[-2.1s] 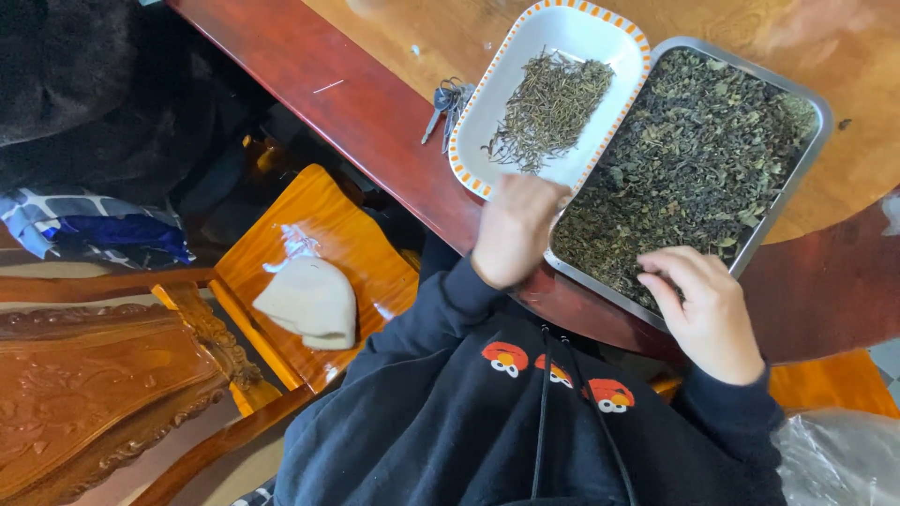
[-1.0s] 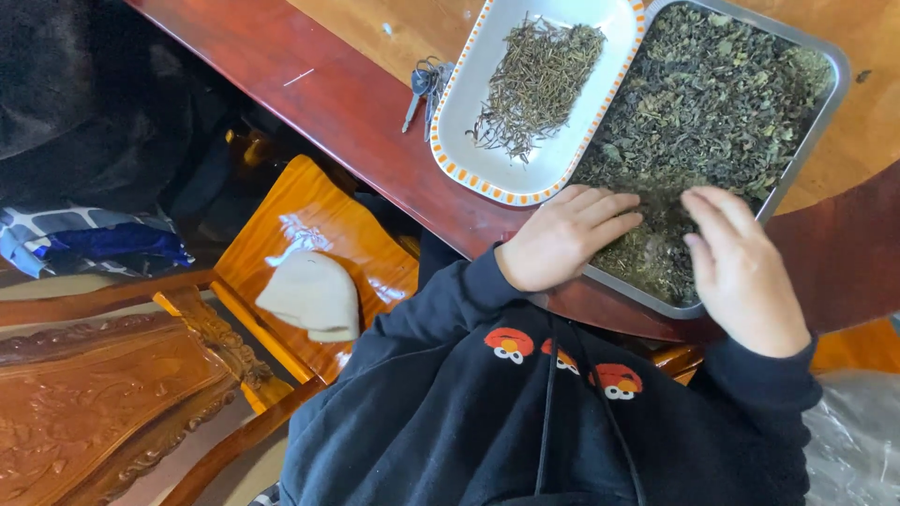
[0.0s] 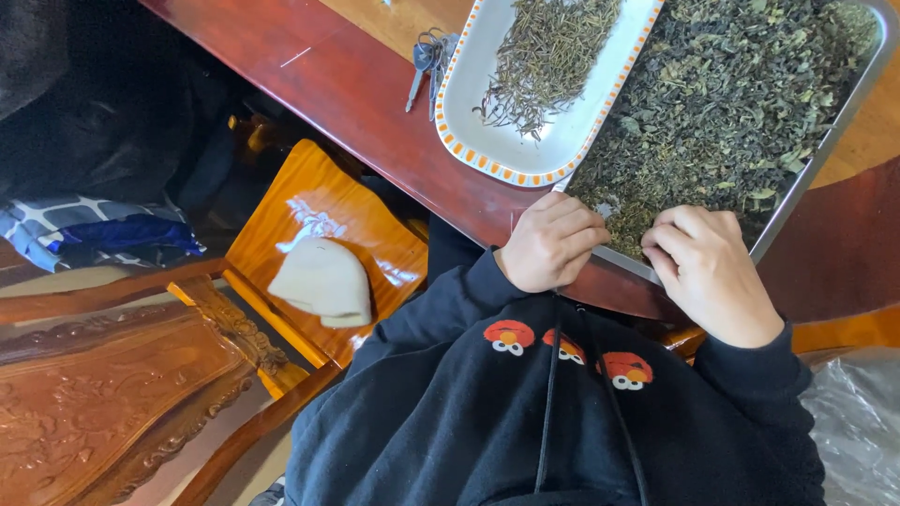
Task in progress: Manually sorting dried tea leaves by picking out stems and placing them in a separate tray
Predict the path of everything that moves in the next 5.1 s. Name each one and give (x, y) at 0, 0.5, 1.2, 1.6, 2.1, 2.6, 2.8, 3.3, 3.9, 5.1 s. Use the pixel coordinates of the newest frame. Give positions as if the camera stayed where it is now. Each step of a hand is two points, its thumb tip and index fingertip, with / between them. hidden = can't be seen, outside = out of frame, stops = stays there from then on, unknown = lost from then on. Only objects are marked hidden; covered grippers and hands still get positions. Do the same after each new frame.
left hand: (596, 235)/(610, 236) (593, 233)/(610, 234) (636, 241)/(637, 237) (576, 173)/(578, 176) (577, 178)/(583, 173) (583, 190)/(589, 185) (583, 191)/(589, 186) (648, 218)/(666, 197) (564, 172)/(584, 174) (610, 196)/(600, 205)
right hand: (648, 245)/(649, 249) (646, 248)/(649, 248) (645, 240)/(649, 239) (748, 220)/(764, 209) (732, 211)/(754, 206) (742, 202)/(754, 203) (741, 205)/(753, 207) (718, 222)/(721, 224) (756, 259)/(701, 262) (691, 228)/(688, 230)

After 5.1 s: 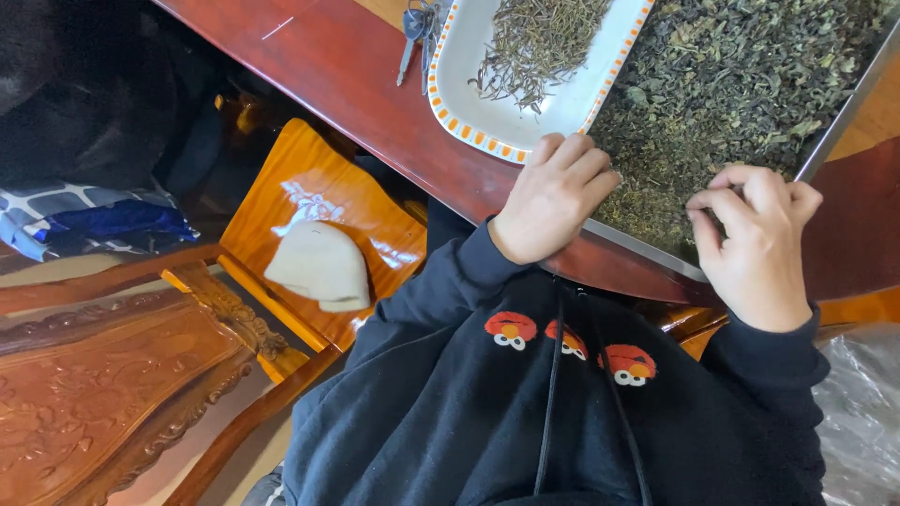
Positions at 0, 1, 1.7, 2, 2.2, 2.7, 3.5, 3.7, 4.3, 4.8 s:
left hand: (614, 174)/(603, 184) (628, 179)/(630, 179) (630, 193)/(630, 187) (639, 207)/(641, 200) (626, 195)/(632, 196) (629, 162)/(609, 174) (632, 168)/(627, 175) (635, 167)/(635, 169) (639, 172)/(635, 177) (627, 186)/(620, 182)
right hand: (698, 206)/(695, 209) (693, 186)/(688, 183) (666, 189)/(663, 191) (647, 199)/(658, 205) (647, 199)/(654, 201) (659, 196)/(652, 203) (679, 194)/(685, 199) (688, 194)/(687, 199) (704, 191)/(700, 198) (658, 185)/(633, 169)

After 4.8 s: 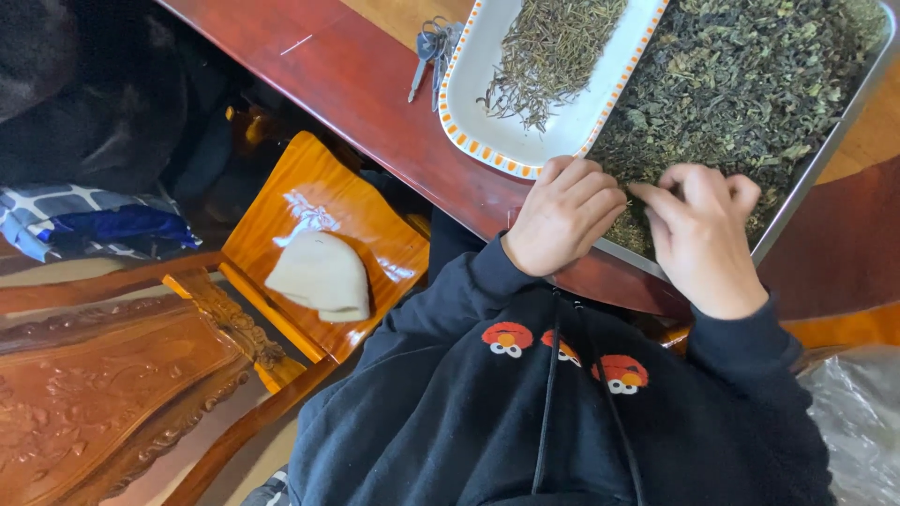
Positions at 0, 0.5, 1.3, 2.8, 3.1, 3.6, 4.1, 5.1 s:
thin tea stem: hidden hidden (697, 211) (679, 221) (673, 221) (666, 224) hidden hidden
left hand: (626, 203)/(620, 200) (619, 211)/(615, 205) (616, 215)/(615, 208) (627, 223)/(625, 218) (667, 220)/(668, 213) (665, 218)/(658, 218) (548, 136)/(549, 126) (622, 188)/(612, 189)
right hand: (655, 203)/(632, 188) (670, 196)/(660, 197) (710, 211)/(707, 212) (688, 221)/(688, 223) (686, 223)/(682, 223) (673, 225)/(673, 223) (700, 219)/(688, 216) (736, 213)/(724, 198)

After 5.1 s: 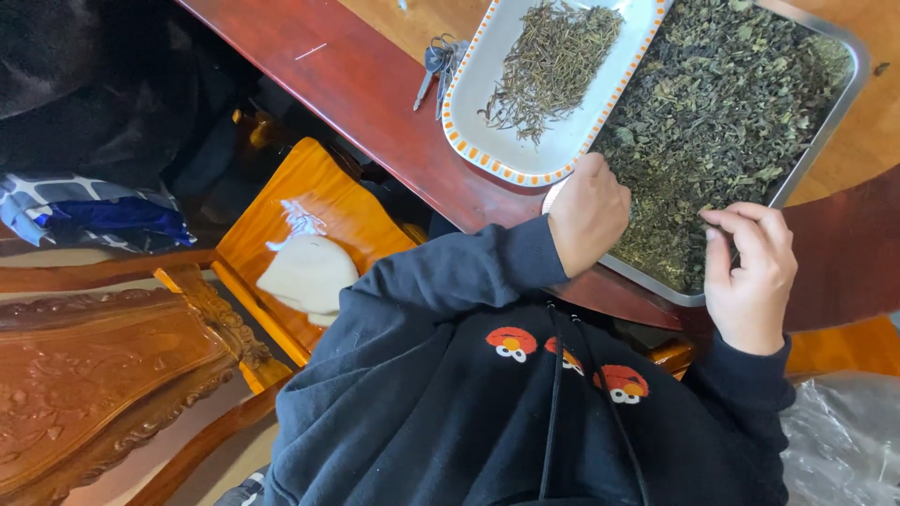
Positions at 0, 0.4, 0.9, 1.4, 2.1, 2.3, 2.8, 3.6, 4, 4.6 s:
left hand: (614, 203)/(605, 205) (632, 212)/(687, 179) (540, 200)/(570, 198) (543, 223)/(568, 234) (538, 224)/(561, 231) (538, 225)/(561, 230) (536, 223)/(560, 230) (594, 219)/(616, 225) (632, 226)/(612, 224) (616, 214)/(619, 212)
right hand: (719, 228)/(708, 214) (716, 227)/(707, 215) (646, 235)/(626, 223) (586, 232)/(577, 213) (674, 218)/(662, 208) (708, 232)/(669, 233) (703, 243)/(661, 244) (643, 214)/(643, 224) (684, 221)/(680, 223) (670, 224)/(671, 231)

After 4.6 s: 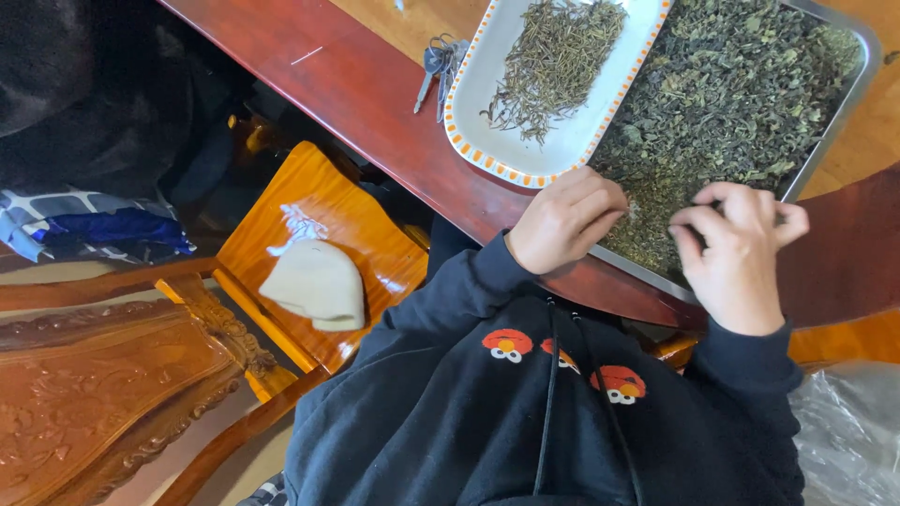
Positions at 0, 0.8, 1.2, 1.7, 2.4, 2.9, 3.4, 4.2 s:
thin tea stem: hidden hidden hidden (692, 240) (672, 239) hidden hidden hidden
left hand: (622, 213)/(624, 211) (609, 213)/(632, 208) (610, 215)/(633, 209) (608, 215)/(629, 213) (669, 235)/(698, 226) (602, 156)/(596, 151) (634, 224)/(629, 229) (673, 234)/(667, 228)
right hand: (675, 220)/(677, 227) (687, 235)/(681, 241) (688, 233)/(676, 243) (695, 238)/(703, 229) (671, 235)/(701, 194) (684, 235)/(673, 231) (682, 231)/(676, 239) (683, 233)/(684, 236)

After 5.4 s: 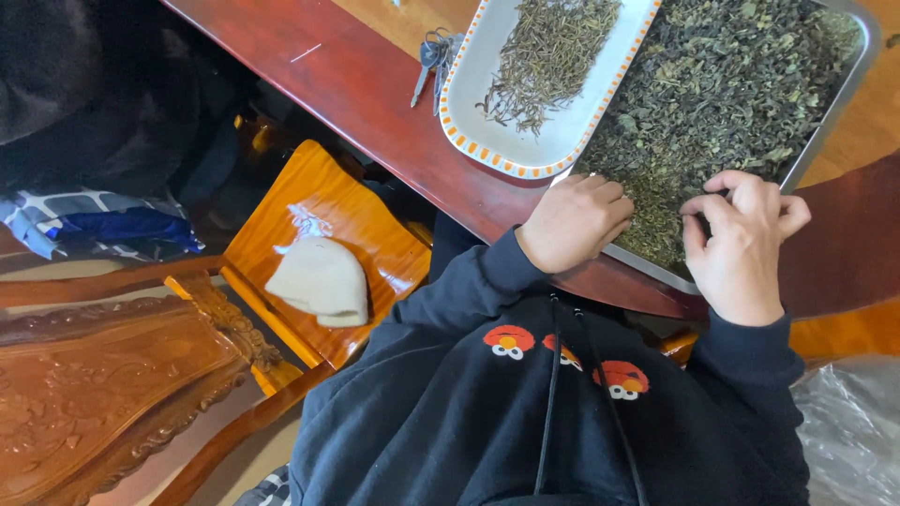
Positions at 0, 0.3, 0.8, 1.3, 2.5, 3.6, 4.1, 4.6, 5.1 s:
left hand: (628, 222)/(615, 220) (628, 208)/(623, 202) (629, 202)/(642, 191) (631, 176)/(624, 184) (595, 163)/(577, 183) (586, 178)/(633, 159) (644, 209)/(650, 210) (610, 201)/(592, 209) (646, 203)/(635, 212)
right hand: (692, 211)/(689, 215) (709, 218)/(700, 221) (711, 216)/(707, 221) (712, 215)/(703, 221) (703, 213)/(686, 215) stops

